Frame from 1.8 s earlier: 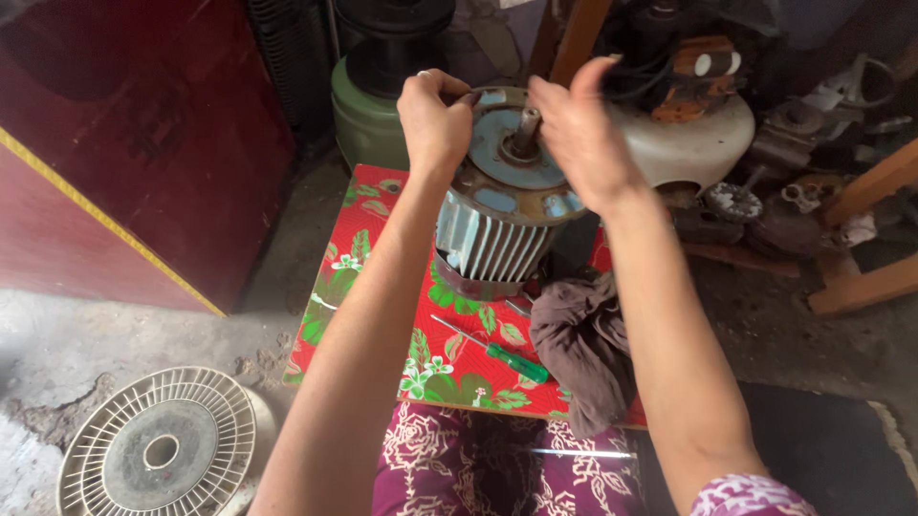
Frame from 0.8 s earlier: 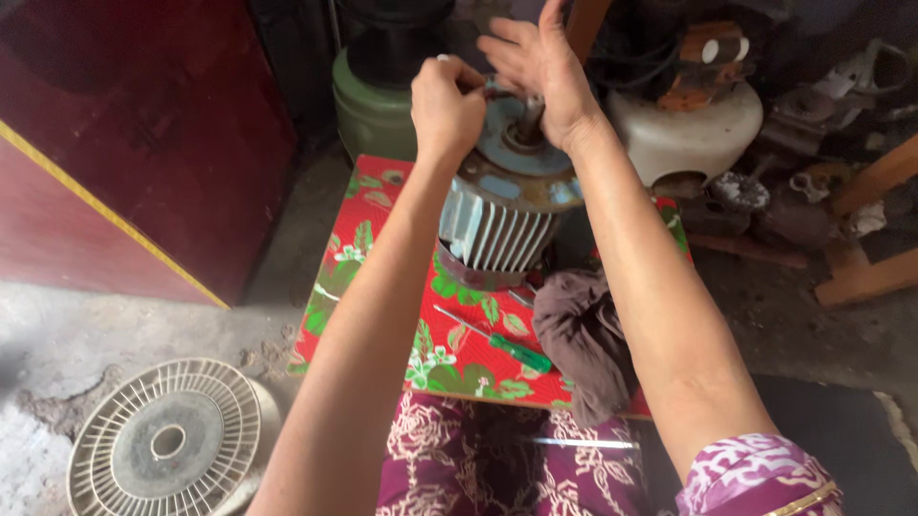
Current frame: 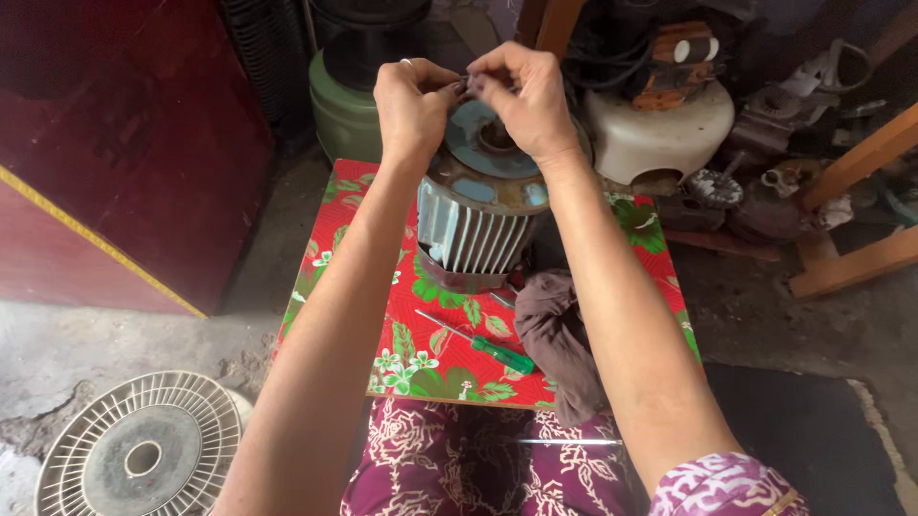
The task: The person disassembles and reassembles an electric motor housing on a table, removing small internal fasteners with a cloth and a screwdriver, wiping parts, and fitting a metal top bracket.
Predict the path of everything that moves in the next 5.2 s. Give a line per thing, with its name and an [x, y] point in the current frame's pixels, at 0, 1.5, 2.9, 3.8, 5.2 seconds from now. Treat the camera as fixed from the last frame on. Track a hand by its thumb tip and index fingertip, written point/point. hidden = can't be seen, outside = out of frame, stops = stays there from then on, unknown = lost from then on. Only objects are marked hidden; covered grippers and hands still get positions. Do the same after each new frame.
small metal fastener: [469, 86] [482, 70] hidden [514, 99] hidden
left hand: [458, 87]/[453, 79] [476, 62]/[480, 72] [466, 73]/[458, 52] [440, 111]/[402, 115] [442, 115]/[434, 101]
right hand: [480, 69]/[478, 68] [486, 67]/[491, 69] [550, 53]/[546, 60] [521, 86]/[524, 83] [540, 98]/[546, 105]

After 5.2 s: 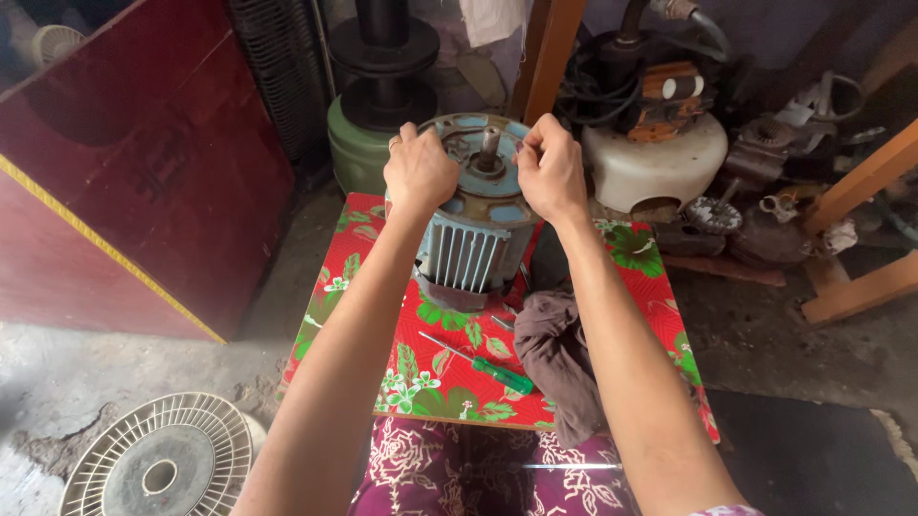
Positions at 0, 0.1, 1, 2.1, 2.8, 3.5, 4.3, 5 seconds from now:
small metal fastener: hidden hidden [610, 187] hidden [511, 270] [509, 267] hidden hidden
left hand: [440, 157]/[432, 144] [437, 157]/[432, 147] [471, 146]/[460, 138] [519, 137]/[471, 138] [508, 117]/[465, 115] [501, 114]/[469, 109] [500, 114]/[460, 117] [498, 124]/[468, 118]
right hand: [526, 141]/[531, 147] [523, 144]/[528, 149] [612, 183]/[612, 189] [518, 285]/[519, 284] [510, 272]/[516, 269] [508, 269]/[511, 269] [511, 268]/[514, 266] [505, 272]/[509, 271]

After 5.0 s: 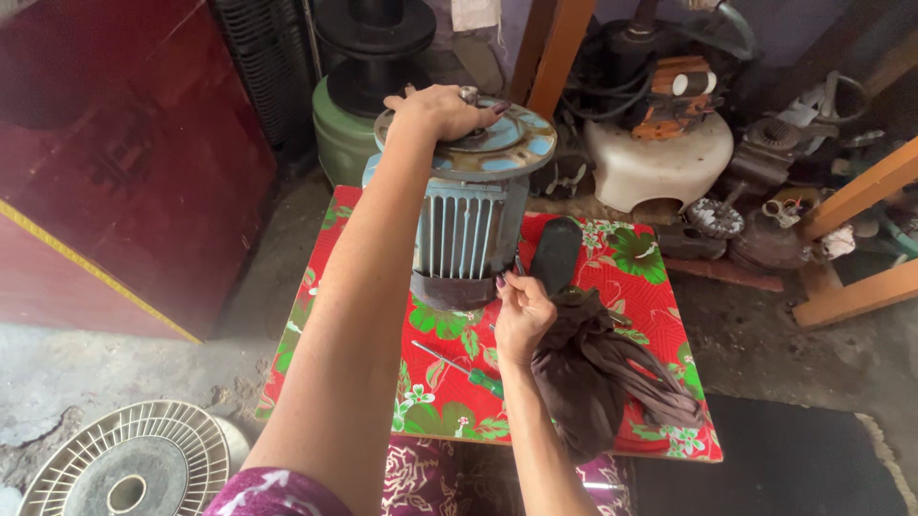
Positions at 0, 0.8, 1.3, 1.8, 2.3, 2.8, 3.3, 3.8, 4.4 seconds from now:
blue finned electric motor: [462, 198] [462, 199] [472, 207] [468, 214] stops
left hand: [497, 118]/[464, 110] [502, 123]/[469, 114] [523, 137]/[495, 111] [520, 148]/[493, 111] stops
right hand: [502, 278]/[505, 277] [506, 273]/[510, 283] [503, 290]/[502, 308] [499, 296]/[497, 314] [505, 302]/[503, 310] [508, 294]/[497, 315] [515, 291]/[492, 319] [503, 293]/[500, 318] [540, 282]/[531, 275]

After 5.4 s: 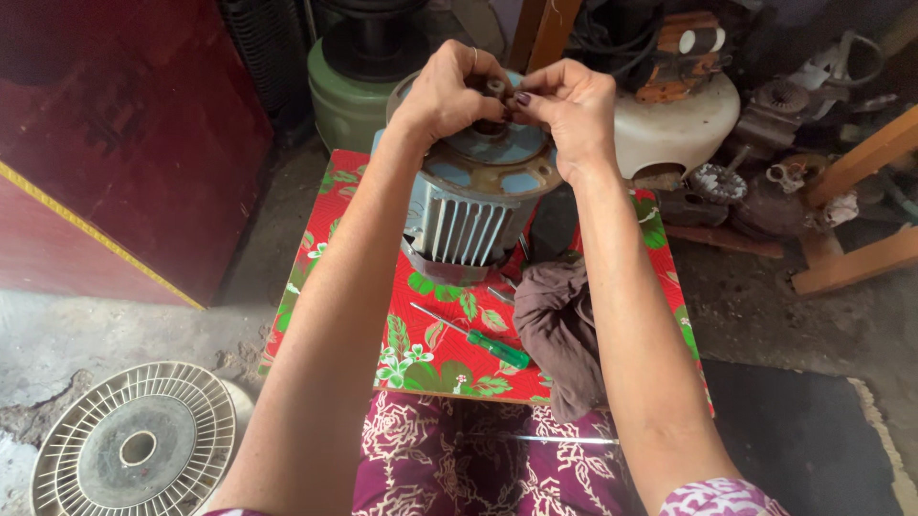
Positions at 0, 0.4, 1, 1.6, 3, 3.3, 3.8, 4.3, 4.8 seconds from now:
small metal fastener: [509, 103] [505, 102] [508, 99] hidden [593, 195] [508, 267] hidden hidden hidden
left hand: [502, 114]/[498, 88] [500, 117]/[501, 93] [489, 106]/[507, 82] [502, 84]/[497, 87] [507, 109]/[492, 90] [505, 108]/[490, 87] [507, 111]/[490, 90] stops
right hand: [520, 91]/[523, 83] [510, 102]/[514, 94] [509, 106]/[511, 99] [510, 100]/[509, 95] [594, 204]/[598, 195] [509, 266]/[506, 263] [502, 266]/[502, 264] [509, 263]/[507, 266] [511, 259]/[510, 264]

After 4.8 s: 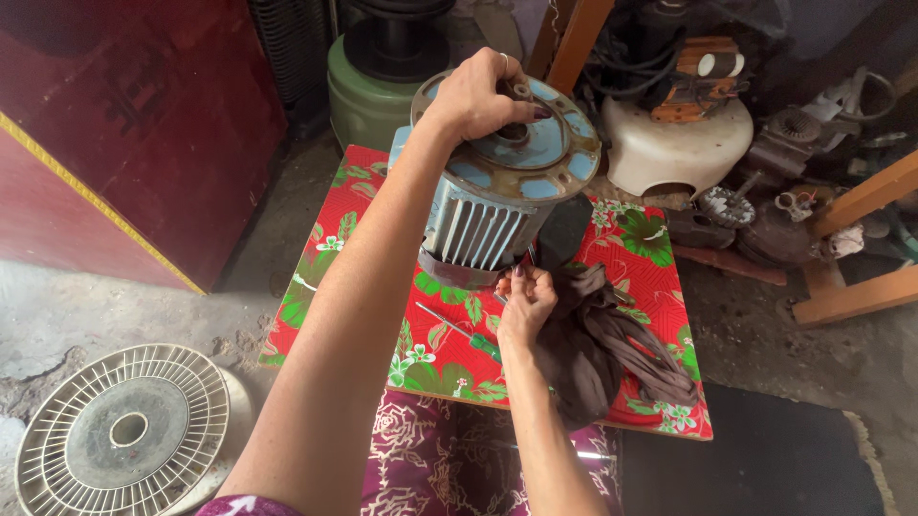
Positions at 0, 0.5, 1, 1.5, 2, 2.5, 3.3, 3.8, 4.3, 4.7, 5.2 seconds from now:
left hand: [535, 118]/[517, 96] [532, 118]/[515, 99] [531, 116]/[515, 95] [532, 117]/[514, 97] [533, 118]/[512, 101] [532, 116]/[516, 93] [533, 117]/[513, 99] [545, 75]/[507, 102] [514, 41]/[514, 88] [485, 36]/[480, 39] [463, 97]/[460, 66]
right hand: [518, 265]/[516, 270] [514, 268]/[513, 274] [511, 270]/[511, 273] [513, 271]/[511, 271] [511, 269]/[513, 271] [511, 268]/[510, 271] [509, 269]/[509, 273] [509, 265]/[509, 273] [553, 99]/[552, 87] [527, 104]/[521, 71] [547, 115]/[574, 110]

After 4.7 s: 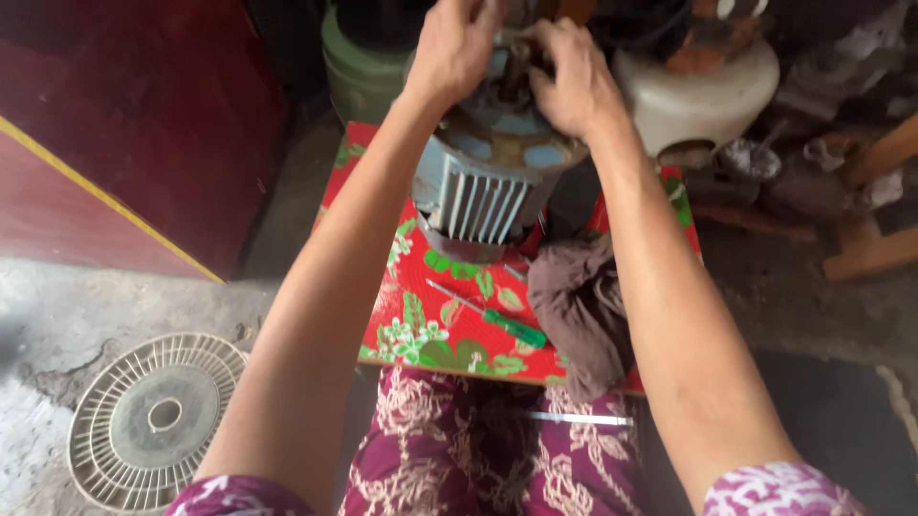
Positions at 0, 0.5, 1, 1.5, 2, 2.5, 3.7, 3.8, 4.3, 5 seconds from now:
blue finned electric motor: [488, 155] [500, 162] [503, 158] [509, 168] [506, 166] [522, 168] [511, 163] [512, 165] [508, 171] [512, 163]
pliers with yellowish handles: hidden hidden hidden hidden hidden [589, 272] [523, 287] [524, 282] [504, 292] [520, 289]
left hand: [491, 3]/[487, 6] [471, 70]/[467, 37] [464, 75]/[443, 50] [467, 89]/[451, 73] [465, 87]/[447, 64] [514, 94]/[514, 26] [511, 72]/[512, 52] [506, 77]/[511, 53] [499, 86]/[509, 57] [497, 87]/[509, 57]
right hand: [538, 73]/[530, 38] [559, 84]/[589, 76] [572, 72]/[583, 51] [530, 263]/[535, 251] [514, 308]/[529, 275] [597, 240]/[590, 204] [539, 327]/[550, 333] [540, 318]/[556, 334] [535, 312]/[553, 335] [553, 311]/[560, 338]

